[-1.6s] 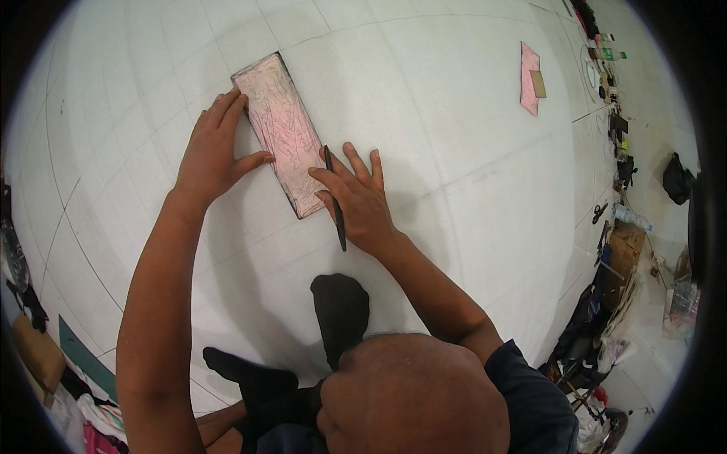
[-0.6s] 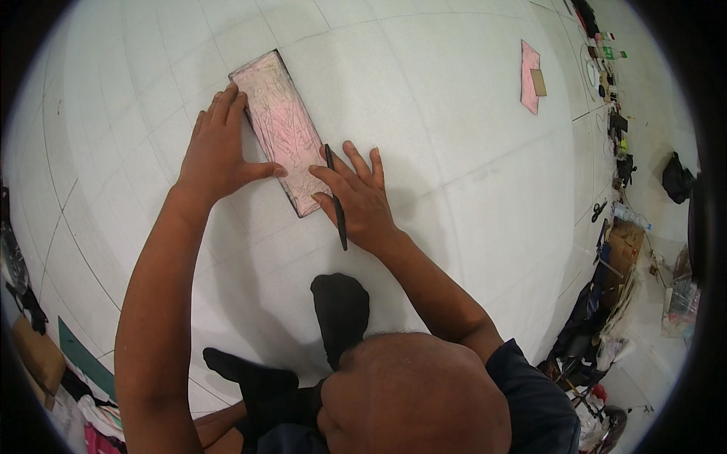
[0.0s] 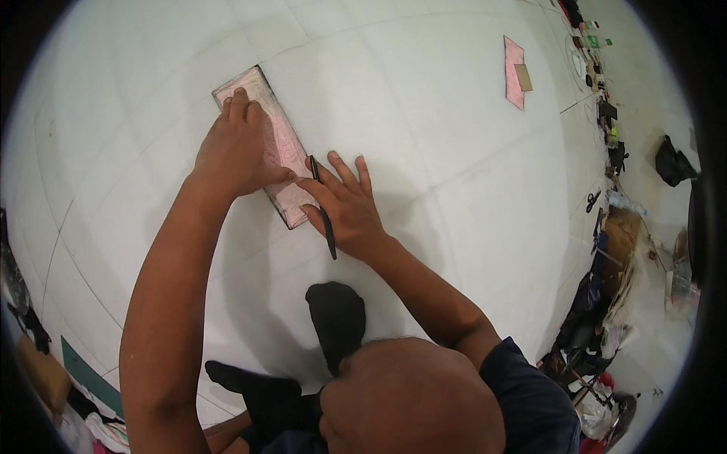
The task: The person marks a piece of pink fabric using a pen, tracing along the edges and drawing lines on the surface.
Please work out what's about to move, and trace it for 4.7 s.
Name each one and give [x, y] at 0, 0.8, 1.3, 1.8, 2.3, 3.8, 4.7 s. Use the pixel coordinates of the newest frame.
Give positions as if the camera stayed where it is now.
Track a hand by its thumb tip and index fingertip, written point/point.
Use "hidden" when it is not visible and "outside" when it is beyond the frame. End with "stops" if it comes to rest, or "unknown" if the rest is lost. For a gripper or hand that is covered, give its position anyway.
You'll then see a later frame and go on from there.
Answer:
large pink rectangular template with dark edges: [275, 144] [278, 147] [277, 147] [276, 146] [277, 146] [332, 71] [347, 79]
black pen: [324, 208] [295, 56] [301, 135] [375, 238] [335, 231] [344, 127] [513, 249]
left hand: [274, 181]/[252, 101] [277, 177]/[256, 88] [278, 178]/[258, 87] [278, 175]/[254, 89] [278, 176]/[255, 87] [96, 231]/[84, 201] [281, 147]/[264, 97]
right hand: [305, 210]/[299, 183] [270, 65]/[269, 62] [292, 129]/[287, 118] [350, 228]/[348, 215] [308, 237]/[309, 228] [326, 118]/[333, 94] [508, 204]/[484, 209]

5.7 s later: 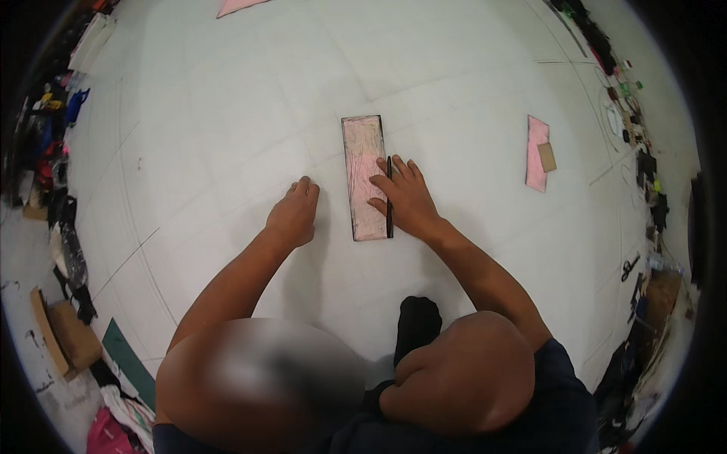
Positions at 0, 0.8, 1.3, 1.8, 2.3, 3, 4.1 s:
large pink rectangular template with dark edges: [367, 177] [348, 215] [361, 210] [355, 212] [356, 211] [359, 211] [363, 211]
black pen: [390, 197] [374, 235] [388, 229] [391, 247] [398, 254] [394, 258] [399, 272]
left hand: [306, 227]/[310, 192] [339, 221]/[315, 174] [345, 218]/[320, 172] [343, 216]/[316, 170] [345, 216]/[318, 170] [344, 216]/[337, 165] [362, 239]/[346, 162]
right hand: [374, 202]/[374, 180] [363, 237]/[359, 218] [370, 233]/[365, 214] [374, 252]/[373, 227] [380, 264]/[379, 238] [375, 268]/[377, 241] [380, 279]/[378, 271]

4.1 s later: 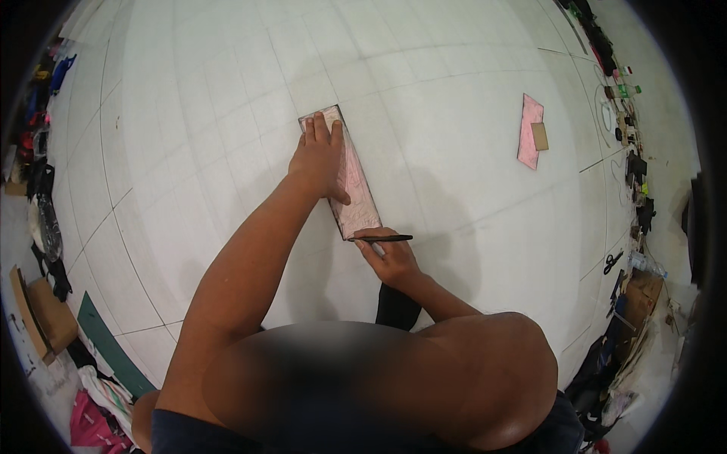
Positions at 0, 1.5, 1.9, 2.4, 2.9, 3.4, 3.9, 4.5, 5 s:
large pink rectangular template with dark edges: [346, 171] [347, 175] [348, 175] [342, 172] [359, 173] [375, 159] [375, 160] [373, 159] [382, 162]
black pen: [381, 238] [361, 113] [372, 177] [422, 236] [391, 233] [407, 220] stops
left hand: [343, 202]/[332, 121] [342, 207]/[332, 124] [342, 206]/[332, 124] [338, 203]/[329, 123] [365, 208]/[340, 146] [368, 178]/[349, 123] [365, 179]/[349, 124] [369, 190]/[349, 121] [379, 194]/[364, 123]
right hand: [361, 245]/[359, 236] [348, 114]/[346, 104] [368, 168]/[361, 159] [405, 226]/[403, 214] [379, 237]/[379, 216] [394, 217]/[394, 198] stops

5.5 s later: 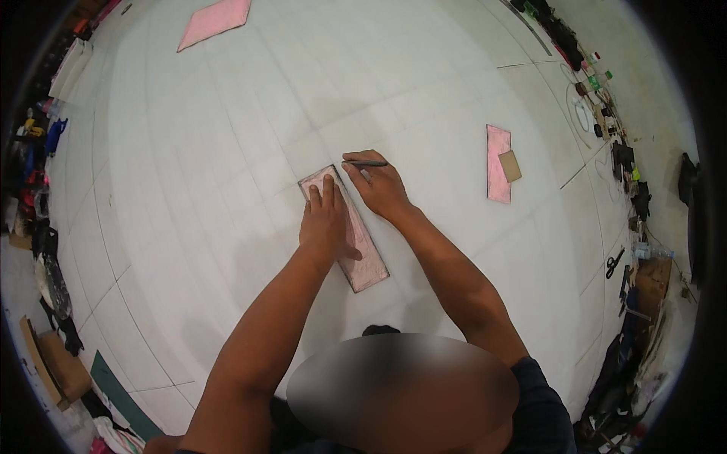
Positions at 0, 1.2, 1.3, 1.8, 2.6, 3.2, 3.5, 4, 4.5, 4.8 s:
large pink rectangular template with dark edges: [351, 228] [345, 226] [344, 227] [345, 228] [346, 227] [347, 230] [341, 229] [339, 230] [378, 212] [377, 208]
black pen: [365, 163] [425, 283] [421, 278] [385, 292] [398, 226] [356, 198] [406, 289] [489, 172] [482, 253] [408, 269]
smaller bright pink template strip: [498, 163] [498, 163] [498, 163] [498, 163] [498, 163] [498, 163] [498, 163] [501, 144] [508, 183] [508, 183]
small brown cardboard piece: [510, 166] [510, 166] [510, 166] [510, 166] [510, 166] [510, 166] [510, 166] [518, 164] [533, 230] [533, 230]
left hand: [353, 258]/[332, 186] [350, 255]/[330, 183] [350, 255]/[329, 183] [351, 255]/[328, 182] [349, 256]/[328, 183] [348, 259]/[329, 185] [348, 254]/[328, 188] [341, 269]/[315, 218] [379, 245]/[352, 197] [368, 228]/[348, 180]
right hand: [350, 167]/[348, 160] [402, 279]/[406, 271] [395, 282]/[398, 274] [373, 293]/[373, 289] [379, 220]/[377, 208] [348, 196]/[345, 186] [396, 282]/[391, 272] [477, 165]/[492, 152] [469, 242]/[481, 226] [395, 266]/[401, 246]

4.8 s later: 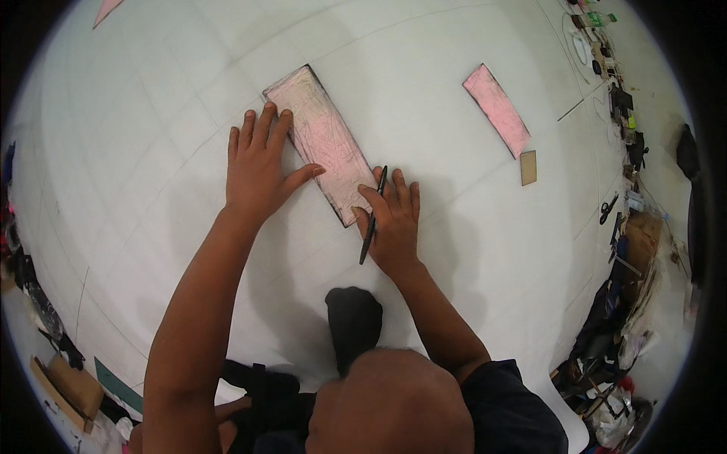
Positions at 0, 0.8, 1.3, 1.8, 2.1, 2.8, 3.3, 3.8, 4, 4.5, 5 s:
large pink rectangular template with dark edges: [326, 143] [323, 145] [324, 144] [326, 146] [328, 147] [338, 148] [341, 149] [340, 148] [338, 147] [337, 146] [332, 147]
black pen: [374, 216] [371, 217] [374, 216] [372, 218] [371, 218] [408, 148] [343, 74] [382, 165] [414, 220] [411, 222] [405, 220]
left hand: [318, 170]/[285, 114] [312, 166]/[283, 116] [318, 174]/[284, 105] [319, 183]/[291, 103] [331, 180]/[301, 99] [343, 183]/[306, 95] [341, 183]/[305, 96] [340, 181]/[304, 94] stops
right hand: [357, 212]/[362, 187] [356, 212]/[357, 191] [357, 213]/[359, 191] [356, 214]/[359, 191] [355, 214]/[360, 193] [383, 137]/[382, 113] [320, 77]/[319, 68] [362, 156]/[360, 142] [395, 209]/[394, 195] [381, 224]/[381, 216] [376, 223]/[378, 213]

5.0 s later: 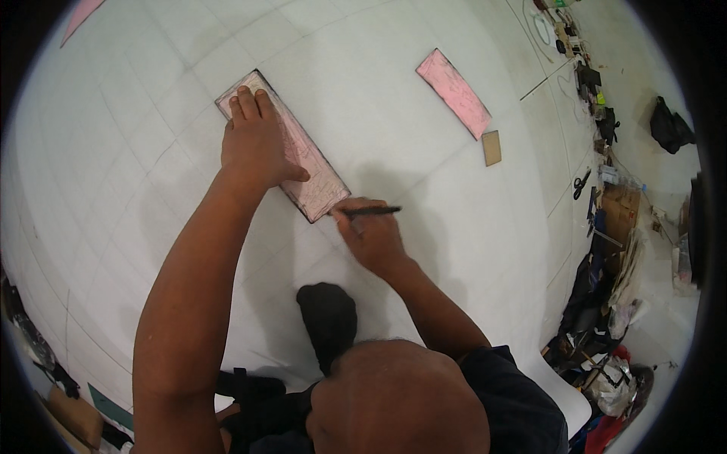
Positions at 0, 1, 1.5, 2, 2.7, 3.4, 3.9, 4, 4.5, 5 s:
large pink rectangular template with dark edges: [289, 145] [283, 146] [325, 113] [321, 113] [322, 114] stops
black pen: [367, 211] [466, 130] [366, 185] [364, 185] [370, 185] [379, 188] [378, 188] [378, 188] [383, 183] [401, 193]
smaller bright pink template strip: [454, 93] [482, 99] [486, 106] stops
left hand: [296, 176]/[255, 93] [291, 182]/[255, 124] [329, 145]/[293, 88] [316, 136]/[282, 82] [312, 135]/[275, 78] [317, 149]/[293, 77] [318, 146]/[297, 80] [319, 145]/[300, 78] [324, 162]/[312, 74] [326, 161]/[310, 75]
right hand: [338, 217]/[340, 207] [457, 124]/[476, 114] [354, 181]/[362, 161] [351, 180]/[359, 160] [358, 180]/[367, 159] [367, 184]/[376, 163] [367, 183]/[376, 163] [367, 182]/[377, 163] [376, 178]/[385, 156] [370, 197]/[371, 192]

